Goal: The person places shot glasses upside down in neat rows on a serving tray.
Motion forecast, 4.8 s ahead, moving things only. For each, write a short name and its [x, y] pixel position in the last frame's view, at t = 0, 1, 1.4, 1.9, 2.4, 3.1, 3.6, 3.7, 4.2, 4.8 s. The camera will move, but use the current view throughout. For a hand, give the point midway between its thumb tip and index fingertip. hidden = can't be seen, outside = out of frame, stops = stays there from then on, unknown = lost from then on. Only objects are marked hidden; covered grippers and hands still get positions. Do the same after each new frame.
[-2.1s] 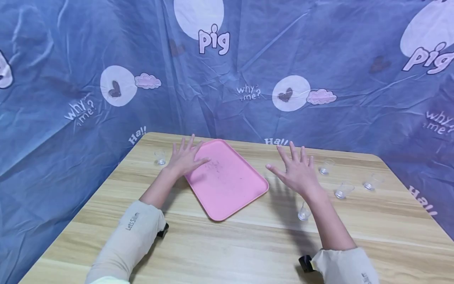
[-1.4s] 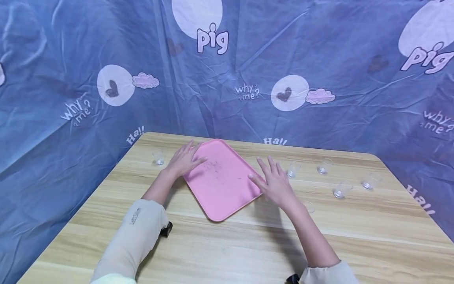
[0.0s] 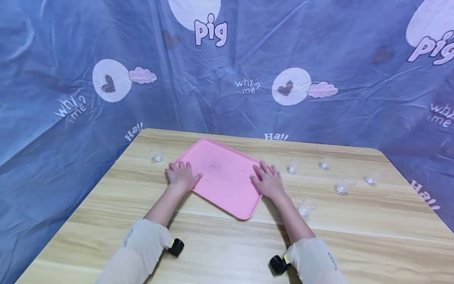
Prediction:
left hand: [197, 168] [197, 163] [195, 165] [193, 168] [191, 172] [186, 170] [175, 170] [175, 169] [151, 156] [159, 156]
right hand: [258, 173] [258, 188] [258, 183] [257, 179] [256, 180] [256, 180] [268, 171] [269, 172] stops

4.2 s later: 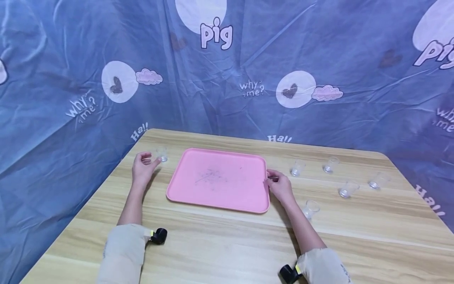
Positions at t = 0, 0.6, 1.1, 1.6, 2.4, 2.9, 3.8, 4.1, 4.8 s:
clear shot glass: [162, 155] [162, 155] [162, 154] [164, 154] [172, 151] [181, 150] [184, 163] [184, 166] [184, 168]
left hand: [156, 156] [164, 156] [165, 158] [167, 158] [174, 154] [179, 150] [188, 156] [187, 161] [187, 163]

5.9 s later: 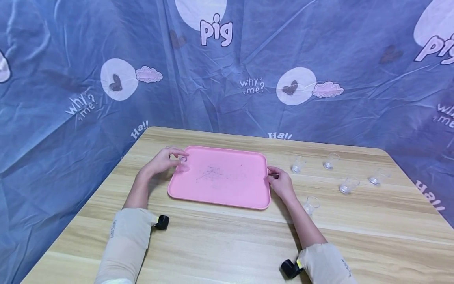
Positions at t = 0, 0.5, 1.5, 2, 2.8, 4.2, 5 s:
clear shot glass: [311, 206] [311, 206] [311, 206] [311, 206] [310, 207] [285, 183] [259, 167]
right hand: [272, 173] [273, 173] [289, 157] [318, 189] [311, 213] [288, 189] [262, 172]

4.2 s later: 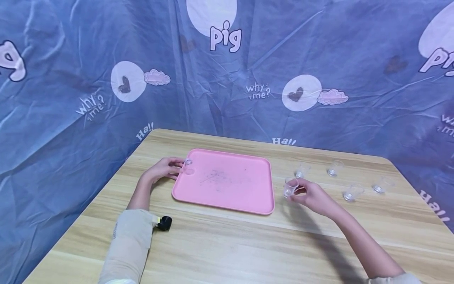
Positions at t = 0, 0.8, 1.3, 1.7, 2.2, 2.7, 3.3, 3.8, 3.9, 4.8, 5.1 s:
clear shot glass: [290, 188] [264, 171] [248, 165] [235, 162] [220, 161] [211, 163] [209, 163] [205, 163] [205, 164] [200, 166] [199, 167]
right hand: [293, 194] [267, 176] [250, 171] [238, 169] [225, 167] [220, 166] [218, 166] [212, 161] [209, 160] [200, 162] [199, 162]

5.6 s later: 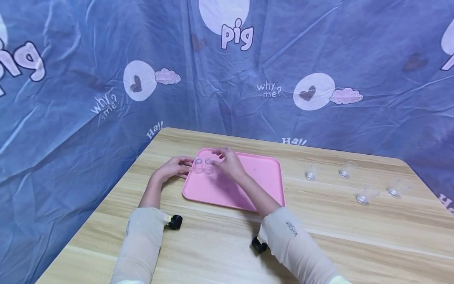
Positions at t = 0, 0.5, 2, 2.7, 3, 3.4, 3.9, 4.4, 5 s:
clear shot glass: [313, 172] [313, 172] [313, 172] [314, 172] [314, 171] [313, 172] [312, 172] [306, 170] [296, 163]
right hand: [215, 158] [255, 148] [322, 170] [320, 177] [319, 176] [320, 177] [319, 177] [312, 174] [300, 166]

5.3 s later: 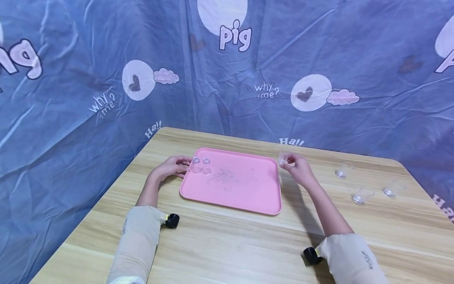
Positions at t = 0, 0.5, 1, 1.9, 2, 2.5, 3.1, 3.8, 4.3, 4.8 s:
clear shot glass: [283, 159] [265, 155] [246, 153] [229, 159] [226, 160] [220, 162] [218, 165] stops
right hand: [289, 163] [270, 158] [249, 157] [235, 165] [235, 164] [228, 161] [222, 161] [219, 163] [222, 159] [265, 153]

